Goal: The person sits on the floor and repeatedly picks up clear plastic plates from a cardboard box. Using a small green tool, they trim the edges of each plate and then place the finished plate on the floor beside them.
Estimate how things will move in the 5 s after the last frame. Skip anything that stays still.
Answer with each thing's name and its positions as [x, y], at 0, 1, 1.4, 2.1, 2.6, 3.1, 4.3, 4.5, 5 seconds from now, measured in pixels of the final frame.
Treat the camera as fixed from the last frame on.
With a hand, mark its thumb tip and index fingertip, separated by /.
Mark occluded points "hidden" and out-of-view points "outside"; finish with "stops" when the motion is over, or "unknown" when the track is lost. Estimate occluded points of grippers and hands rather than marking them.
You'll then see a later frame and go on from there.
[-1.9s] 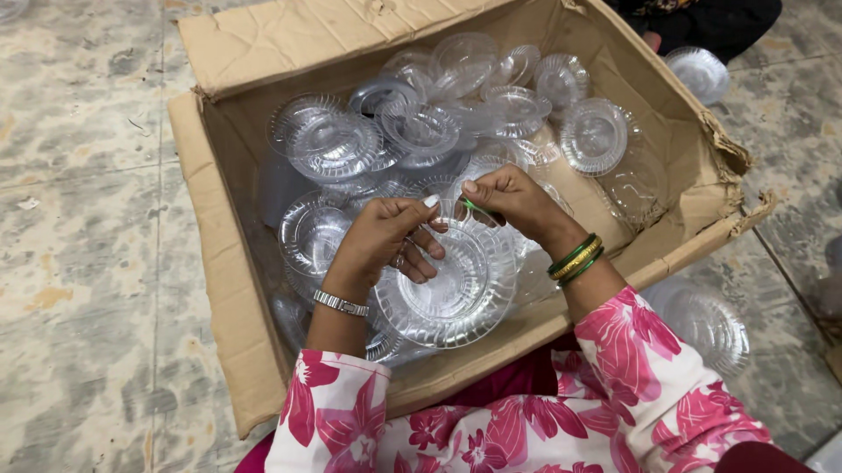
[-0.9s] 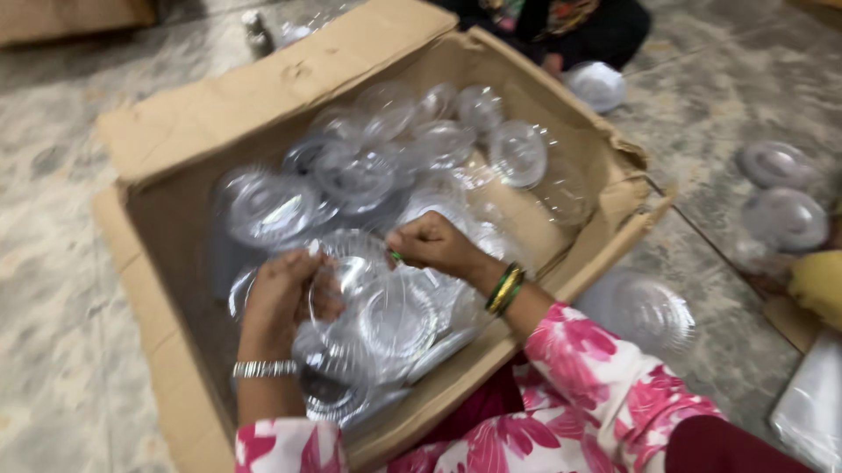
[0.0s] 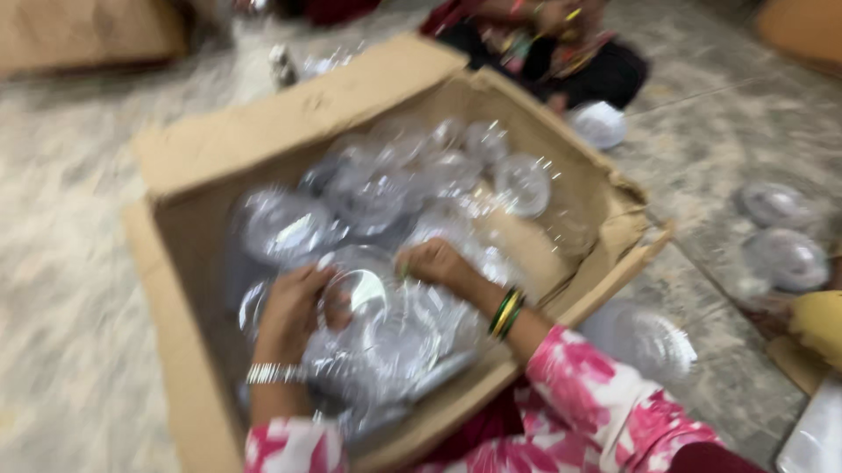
small green cutter: [401, 272] [407, 266] [406, 269] [415, 244] [407, 254] [403, 252] [413, 263] [414, 242] [413, 247]
clear plastic plate: [364, 302] [382, 328] [384, 330] [384, 308] [383, 314] [384, 313] [350, 266] [369, 280] [329, 259]
left hand: [325, 268]/[337, 277] [358, 265]/[369, 283] [356, 269]/[366, 285] [356, 256]/[363, 275] [361, 261]/[368, 281] [358, 256]/[366, 278] [309, 247]/[323, 261] [330, 248]/[343, 266] [274, 257]/[295, 254]
right hand: [400, 264]/[412, 281] [402, 250]/[405, 278] [401, 254]/[405, 282] [409, 222]/[409, 255] [406, 236]/[413, 265] [406, 235]/[410, 266] [411, 243]/[418, 276] [413, 226]/[408, 258] [393, 257]/[394, 253]

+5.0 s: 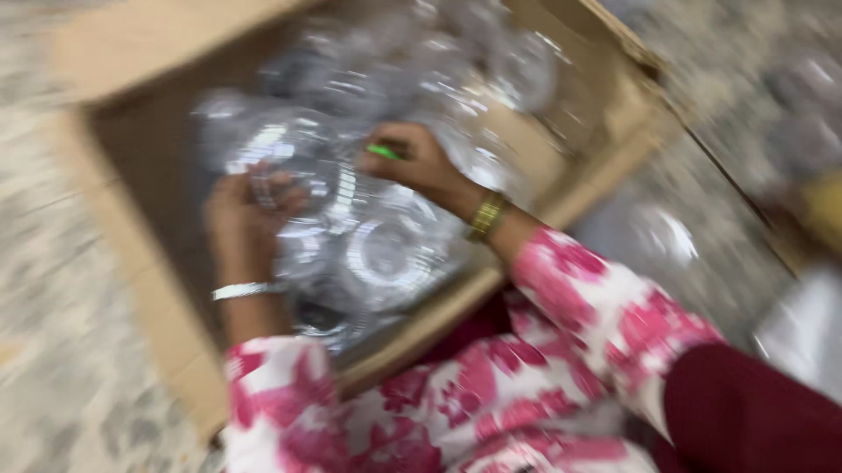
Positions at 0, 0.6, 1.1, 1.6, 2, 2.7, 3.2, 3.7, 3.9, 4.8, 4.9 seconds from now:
small green cutter: [384, 152] [784, 244] [659, 290] [699, 155] [410, 93] [422, 122] [542, 99] [741, 300] [701, 281] [459, 132] [470, 135]
clear plastic plate: [297, 171] [705, 201] [622, 256] [636, 246] [636, 246] [636, 246] [636, 246] [636, 246] hidden hidden hidden
clear plastic plate: hidden [287, 251] [310, 221] [339, 184] [339, 166] [304, 138] [462, 37] [697, 237] [636, 250] stops
clear plastic plate: hidden hidden hidden hidden hidden hidden hidden [285, 250] [262, 169] [362, 112] [385, 98]
left hand: [238, 172]/[261, 168] [318, 280]/[279, 256] [394, 191]/[371, 182] [289, 191]/[285, 184] [278, 154]/[279, 158] [244, 154]/[244, 158] [302, 214]/[238, 216] [271, 224]/[267, 212] [272, 215]/[270, 196] [356, 168]/[373, 151] [322, 155]/[310, 111]
right hand: [362, 164]/[365, 160] [748, 227]/[758, 233] [642, 285]/[651, 290] [660, 140]/[660, 145] [379, 77]/[375, 93] [385, 121]/[380, 126] [519, 52]/[525, 53] [720, 267]/[721, 269] [669, 279]/[674, 290] [425, 109]/[420, 103] [438, 105]/[438, 97]

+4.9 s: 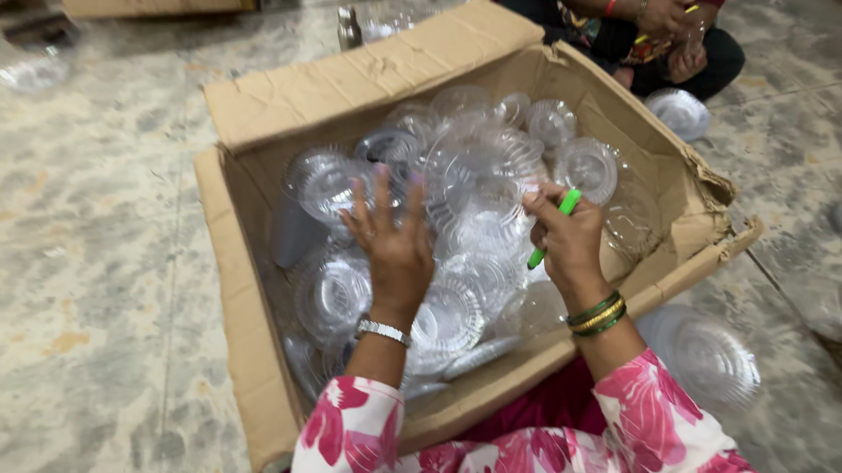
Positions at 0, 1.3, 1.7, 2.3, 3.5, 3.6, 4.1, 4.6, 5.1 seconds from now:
small green cutter: [555, 226] [835, 336] [799, 425] outside hidden hidden hidden hidden hidden
clear plastic plate: [482, 181] [769, 291] [713, 374] [699, 372] hidden hidden hidden hidden hidden
stack of clear plastic plates: [701, 356] [701, 356] [701, 356] [701, 356] [755, 338] [757, 336] [740, 320] [755, 334] [760, 345]
clear plastic plate: hidden [345, 289] [345, 290] [351, 292] [355, 291] [355, 291] [345, 208] [380, 212] [373, 228]
left hand: [418, 222]/[419, 184] [377, 295]/[332, 293] [365, 317]/[323, 304] [355, 292]/[326, 291] [342, 283]/[325, 281] [348, 281]/[326, 286] [321, 264]/[315, 264] [358, 236]/[360, 239] [347, 241]/[356, 246]
right hand: [530, 195]/[530, 189] [836, 291]/outside [769, 405]/[776, 405] [770, 400]/[737, 422] [722, 340]/[736, 353] [727, 345]/[791, 369] [716, 325]/[740, 314] [734, 340]/[734, 337] [759, 343]/[759, 349]

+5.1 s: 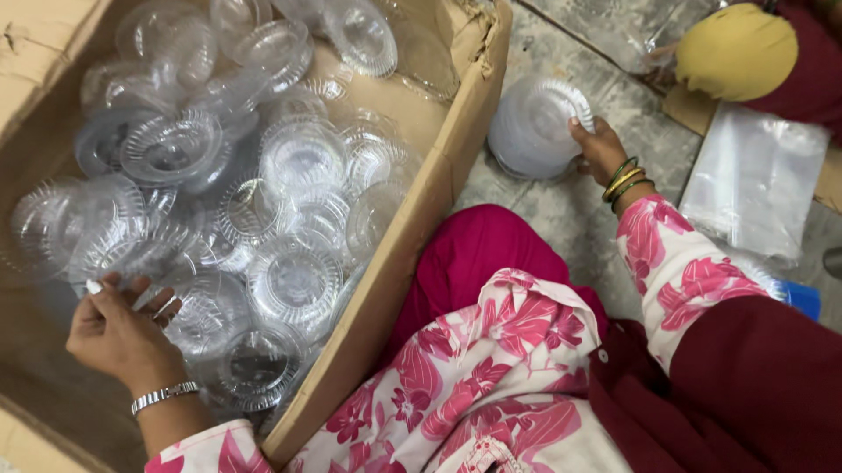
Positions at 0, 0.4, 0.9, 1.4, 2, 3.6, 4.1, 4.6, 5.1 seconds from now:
small green cutter: hidden hidden hidden hidden [615, 196] [706, 160] [782, 273] [565, 104] [250, 125]
stack of clear plastic plates: [539, 127] [540, 123] [541, 127] [538, 130] [520, 135] stops
clear plastic plate: [125, 247] [101, 226] [103, 212] [94, 220] [102, 228] [608, 149] [701, 296] hidden hidden
left hand: [100, 282]/[123, 276] [107, 264]/[133, 263] [120, 250]/[139, 246] [123, 255]/[142, 252] [129, 249]/[146, 244] unknown
right hand: [568, 112]/[577, 115] [558, 101]/[564, 96] [551, 112]/[569, 100] [545, 120]/[578, 129] [592, 213]/[619, 203] [673, 146]/[680, 145] [759, 279]/[774, 282] [544, 113]/[558, 127] [227, 141]/[228, 143]

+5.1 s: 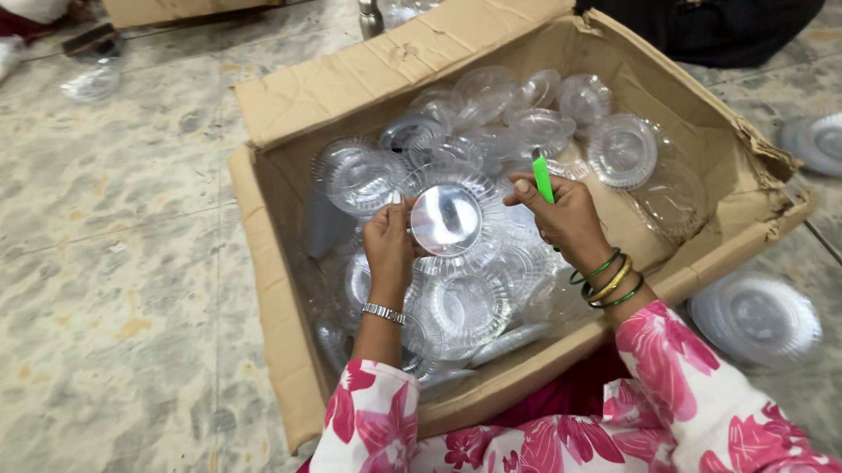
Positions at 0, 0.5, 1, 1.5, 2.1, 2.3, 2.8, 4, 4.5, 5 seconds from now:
small green cutter: [543, 187] [564, 204] [579, 198] [606, 199] [613, 198] [616, 195] [579, 210] [516, 267] [570, 275] [807, 286]
clear plastic plate: [449, 219] [478, 219] [488, 211] [511, 197] [518, 188] [520, 187] [489, 208] [483, 333] [472, 256] [755, 240]
clear plastic plate: hidden hidden hidden [399, 271] [404, 228] [388, 184] [381, 186] stops
left hand: [395, 195]/[418, 199] [412, 200]/[448, 204] [378, 194]/[407, 201] [417, 273]/[358, 254] [408, 244]/[371, 210] [389, 223]/[373, 203] [435, 206]/[446, 196] [491, 265]/[493, 280] [435, 217]/[445, 230] [411, 278]/[367, 257]
right hand: [522, 189]/[511, 189] [537, 202]/[527, 205] [549, 199]/[543, 201] [576, 191]/[567, 190] [585, 188]/[576, 184] [587, 187]/[579, 183] [553, 206]/[542, 206] [516, 254]/[522, 279] [537, 239]/[529, 256] [807, 247]/[812, 257]

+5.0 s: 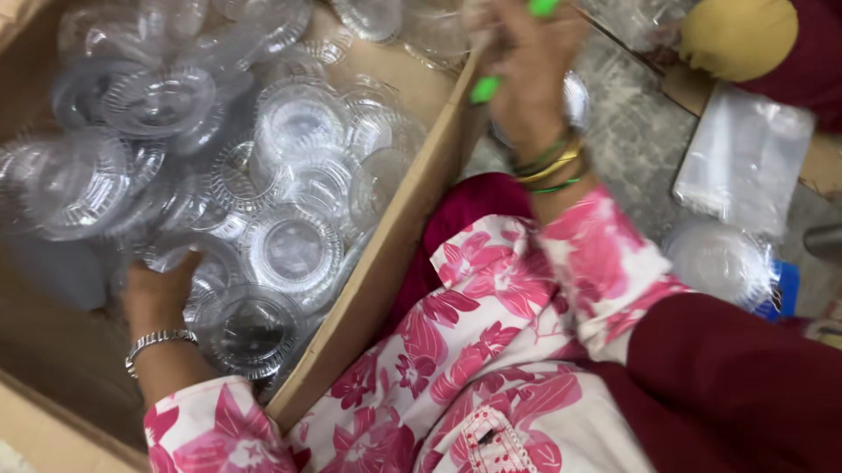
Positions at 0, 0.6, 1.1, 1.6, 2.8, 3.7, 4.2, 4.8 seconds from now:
small green cutter: [514, 46] [582, 128] outside [319, 96] outside [583, 44] [295, 108] [335, 109]
clear plastic plate: [454, 20] [546, 101] [540, 83] [540, 83] hidden hidden hidden hidden
clear plastic plate: [184, 269] [189, 271] [127, 160] [204, 138] outside [532, 90] stops
clear plastic plate: hidden hidden hidden [141, 274] [187, 268] [105, 162] [206, 168] [214, 130]
left hand: [206, 250]/[142, 257] [219, 275]/[151, 274] [113, 185]/[122, 189] [118, 157]/[168, 151] [244, 260]/[141, 274] [152, 204]/[124, 164] [125, 163]/[157, 146] [101, 176]/[136, 167]
right hand: [496, 3]/[505, 12] [566, 126]/[584, 124] outside [269, 89]/[265, 94] outside [561, 46]/[558, 52] [250, 125]/[259, 117] [282, 100]/[280, 101]

